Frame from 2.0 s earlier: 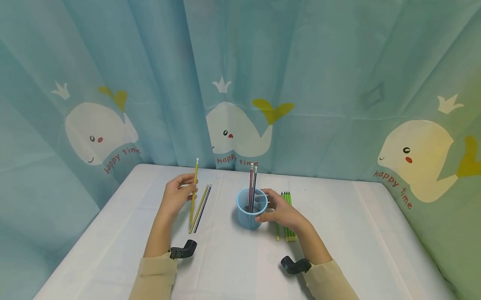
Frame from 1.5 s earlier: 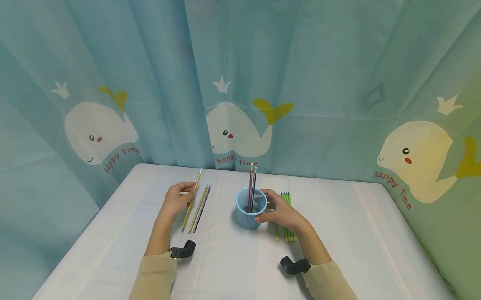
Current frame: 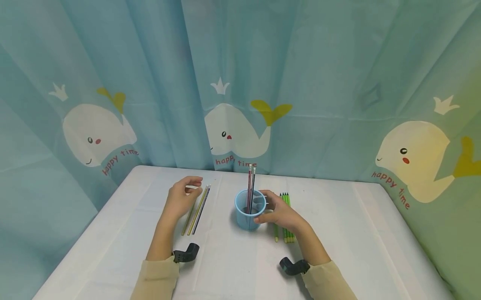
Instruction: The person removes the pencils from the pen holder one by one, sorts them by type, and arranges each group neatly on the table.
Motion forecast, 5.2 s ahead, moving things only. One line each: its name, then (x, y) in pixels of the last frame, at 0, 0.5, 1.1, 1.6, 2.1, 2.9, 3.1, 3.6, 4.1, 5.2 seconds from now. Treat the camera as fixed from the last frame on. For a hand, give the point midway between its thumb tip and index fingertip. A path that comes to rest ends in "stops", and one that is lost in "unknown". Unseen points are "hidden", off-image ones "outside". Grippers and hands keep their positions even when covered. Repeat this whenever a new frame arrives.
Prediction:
red striped pencil: (250, 191) (250, 191) (250, 191) (249, 190) (247, 190) (239, 181) (236, 182) (227, 179) (220, 181) (201, 178)
left hand: (201, 184) (231, 189) (255, 200) (253, 198) (251, 195) (242, 185) (237, 182) (228, 179) (221, 177) (198, 169)

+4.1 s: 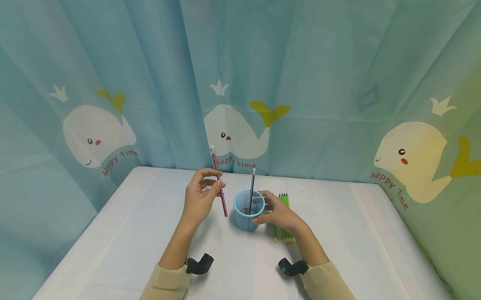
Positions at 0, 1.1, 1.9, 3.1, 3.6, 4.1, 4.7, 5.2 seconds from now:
red striped pencil: (219, 182) (200, 178) (186, 186) (186, 206) (185, 209) (190, 211) stops
left hand: (220, 178) (197, 169) (184, 175) (187, 195) (188, 199) (191, 200) (193, 199) (198, 189)

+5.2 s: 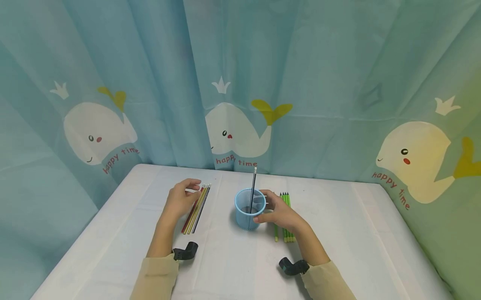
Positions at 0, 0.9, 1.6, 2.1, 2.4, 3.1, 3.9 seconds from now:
dark blue striped pencil: (253, 191) (253, 191) (253, 191) (249, 192) (239, 192) (223, 180) (209, 196)
left hand: (199, 187) (223, 173) (246, 173) (247, 177) (239, 178) (217, 165) (210, 174)

